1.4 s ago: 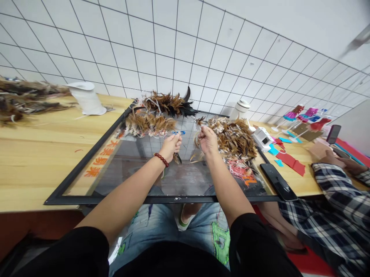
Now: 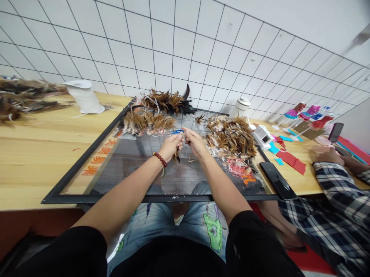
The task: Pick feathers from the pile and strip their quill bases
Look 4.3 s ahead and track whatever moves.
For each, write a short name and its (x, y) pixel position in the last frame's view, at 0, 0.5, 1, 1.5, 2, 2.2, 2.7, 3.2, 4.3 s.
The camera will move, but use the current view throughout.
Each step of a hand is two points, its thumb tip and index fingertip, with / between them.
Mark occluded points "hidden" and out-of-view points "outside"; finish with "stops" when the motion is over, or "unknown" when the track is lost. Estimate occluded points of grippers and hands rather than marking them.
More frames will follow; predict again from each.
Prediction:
blue thread snips: (177, 132) (177, 132) (177, 132) (177, 132) (177, 132) (177, 132) (177, 132) (177, 132) (191, 133)
right hand: (186, 131)/(182, 130) (187, 131)/(186, 132) (190, 128)/(188, 128) (189, 129)/(182, 128) (182, 134)/(178, 127) (182, 136)/(176, 132) (187, 131)/(183, 131) (186, 131)/(182, 129) (194, 141)/(193, 137)

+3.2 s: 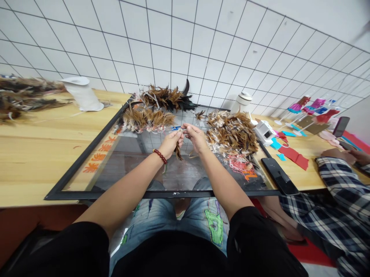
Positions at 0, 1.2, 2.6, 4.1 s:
blue thread snips: (176, 128) (191, 129) (197, 133) (192, 130)
right hand: (186, 127)/(182, 125) (194, 137)/(193, 133) (198, 133)/(194, 136) (194, 133)/(191, 137)

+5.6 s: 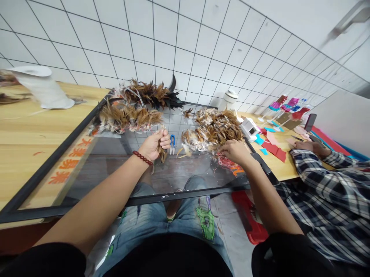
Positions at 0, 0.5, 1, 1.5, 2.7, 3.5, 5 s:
thin red rubber band: (220, 153) (228, 127) (175, 135) (178, 133) (180, 136) (178, 138) (180, 136)
left hand: (168, 129)/(164, 135) (168, 130)/(166, 136) (172, 132)/(170, 138) (170, 130)/(168, 137) (171, 128)/(169, 137) (174, 131)/(173, 139) (170, 129)/(169, 136)
right hand: (225, 150)/(221, 151) (227, 127)/(227, 128) (177, 135)/(176, 136) (179, 135)/(181, 132) (182, 132)/(180, 136) (181, 134)/(179, 139) (183, 136)/(182, 137)

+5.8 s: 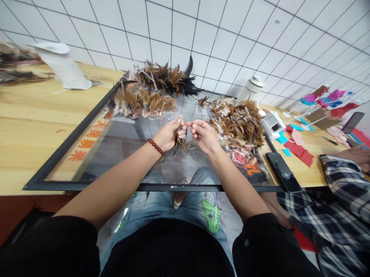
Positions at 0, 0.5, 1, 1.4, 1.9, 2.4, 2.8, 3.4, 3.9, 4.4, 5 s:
small bunch of brown feathers: (178, 138) (179, 139) (179, 139) (179, 138) (178, 137) (176, 141) (181, 136) (189, 130) (188, 129) (183, 141) (180, 136)
left hand: (184, 118)/(184, 125) (185, 117)/(184, 126) (186, 117)/(184, 126) (185, 116)/(184, 125) (184, 115)/(182, 124) (188, 121)/(185, 129) (190, 131)/(190, 137) (189, 130)/(189, 136) (190, 125)/(188, 134) (193, 122)/(192, 130) (187, 121)/(188, 128)
right hand: (192, 124)/(196, 124) (189, 127)/(189, 125) (188, 128)/(189, 131) (188, 130)/(189, 129) (191, 129)/(192, 134) (195, 126)/(194, 131) (194, 126)/(195, 133) (195, 129)/(198, 133) (195, 124)/(198, 131) (192, 124)/(192, 130) (192, 126)/(192, 130)

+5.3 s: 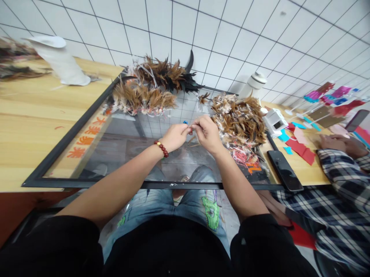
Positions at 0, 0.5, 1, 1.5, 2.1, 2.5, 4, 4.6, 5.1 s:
small bunch of brown feathers: (183, 136) (190, 141) (182, 144) (178, 140) (183, 132) (180, 141) (190, 137) (181, 140) (181, 141)
thin red rubber band: (190, 127) (195, 136) (194, 130) (192, 123) (191, 124) (193, 127) (192, 124) stops
left hand: (190, 129)/(190, 136) (202, 140)/(195, 148) (201, 133)/(194, 142) (193, 122)/(191, 128) (191, 127)/(190, 126) (195, 130)/(192, 131) (197, 124)/(192, 127) (191, 119)/(186, 123) (193, 120)/(192, 126)

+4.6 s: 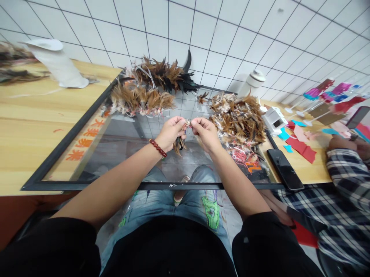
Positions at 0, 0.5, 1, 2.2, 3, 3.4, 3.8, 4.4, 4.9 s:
small bunch of brown feathers: (180, 141) (180, 141) (180, 141) (186, 132) (176, 137) (179, 139) (174, 138) (173, 142) (172, 141)
left hand: (189, 120)/(185, 124) (191, 121)/(190, 126) (195, 124)/(190, 131) (193, 132)/(193, 135) (185, 118)/(181, 124) (189, 120)/(185, 127) (186, 115)/(181, 121) (190, 125)/(186, 127) (189, 123)/(182, 125)
right hand: (191, 120)/(191, 125) (190, 124)/(191, 126) (193, 122)/(195, 123) (189, 126)/(191, 129) (196, 119)/(197, 111) (190, 124)/(192, 113) (193, 123)/(194, 112) (195, 121)/(196, 112) (192, 124)/(190, 126)

